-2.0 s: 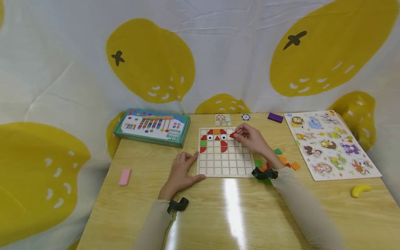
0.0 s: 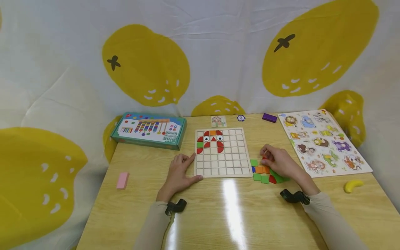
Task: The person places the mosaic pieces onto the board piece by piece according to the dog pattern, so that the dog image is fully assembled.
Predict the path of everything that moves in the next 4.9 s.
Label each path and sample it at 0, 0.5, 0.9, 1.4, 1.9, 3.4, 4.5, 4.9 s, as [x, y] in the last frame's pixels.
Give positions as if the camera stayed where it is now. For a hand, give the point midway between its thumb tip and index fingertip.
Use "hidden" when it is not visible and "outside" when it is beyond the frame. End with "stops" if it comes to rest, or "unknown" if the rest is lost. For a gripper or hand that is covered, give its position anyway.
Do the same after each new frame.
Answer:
red quarter-circle tile: [266, 158] [227, 149] [207, 149] stops
orange square tile: [259, 169] [259, 169] [259, 169] [259, 169] [259, 169] [260, 165] [214, 150] [214, 150]
right hand: [261, 159] [227, 151] [205, 153] [205, 151] [206, 150] [259, 165] [213, 150] [216, 148]

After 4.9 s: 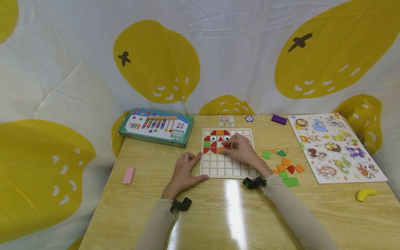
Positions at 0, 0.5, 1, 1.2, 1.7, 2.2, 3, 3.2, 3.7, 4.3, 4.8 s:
green square tile: [266, 156] [269, 157] [257, 149] [244, 147] [222, 156] stops
green square tile: [266, 176] [266, 176] [266, 176] [266, 176] [266, 176] [266, 176] [266, 176] [265, 173] [267, 169] [235, 156] [221, 164]
right hand: [223, 149] [265, 153] [255, 148] [244, 146] [223, 158] [222, 158] [269, 177] [270, 176] [267, 170] [237, 158] [222, 166]

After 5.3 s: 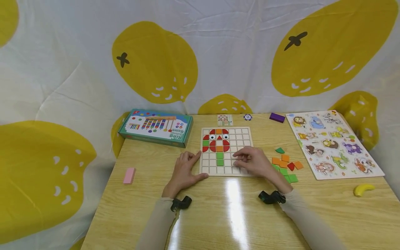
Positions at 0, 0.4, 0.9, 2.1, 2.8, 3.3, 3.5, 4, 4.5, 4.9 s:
green square tile: [276, 168] [276, 168] [274, 162] [221, 169] stops
orange square tile: [276, 161] [276, 161] [276, 161] [276, 161] [275, 159] [275, 158] [265, 149] [230, 154] stops
right hand: [235, 161] [273, 168] [271, 161] [222, 171] [267, 160] [273, 156] [262, 148] [231, 155] [228, 156] [247, 150]

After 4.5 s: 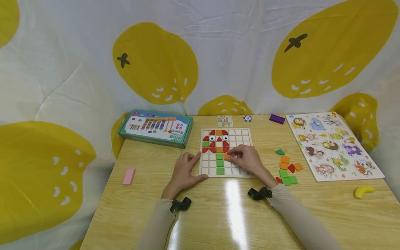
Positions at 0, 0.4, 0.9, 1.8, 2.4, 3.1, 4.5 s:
orange square tile: [285, 160] [285, 160] [284, 160] [231, 158] [228, 163] stops
orange square tile: [284, 166] [284, 166] [284, 166] [284, 166] [284, 166] [283, 166] [234, 156]
right hand: [228, 157] [247, 151] [287, 162] [233, 159] [228, 164] [283, 168] [234, 158]

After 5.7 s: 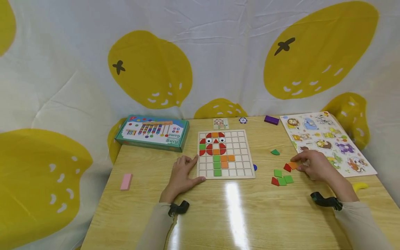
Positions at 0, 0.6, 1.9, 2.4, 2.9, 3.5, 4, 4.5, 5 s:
orange square tile: [293, 165] [275, 151] [232, 164] stops
dark green quarter-circle tile: [275, 152] hidden hidden [274, 150] [269, 150] [240, 156] stops
right hand: [296, 166] [276, 152] [260, 152] [273, 151] [270, 151] [241, 156] [242, 156] [284, 171] [275, 166]

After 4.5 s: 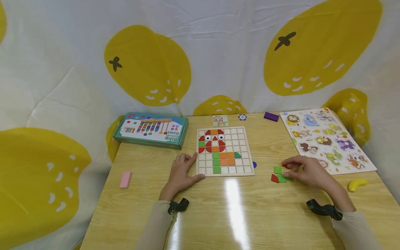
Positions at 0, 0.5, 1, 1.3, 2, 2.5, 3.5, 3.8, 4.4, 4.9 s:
green square tile: [277, 170] [275, 164] [241, 162] stops
green square tile: [281, 178] [281, 178] [281, 178] [281, 178] [281, 178] [277, 166] [239, 169] stops
red quarter-circle tile: [286, 165] [286, 165] [286, 165] [286, 165] [286, 165] [286, 165] [286, 165] [285, 164] [284, 164] [264, 143]
right hand: [284, 168] [274, 163] [242, 164] [240, 163] [281, 174] [279, 165] [242, 171] [254, 167] [283, 165] [263, 144]

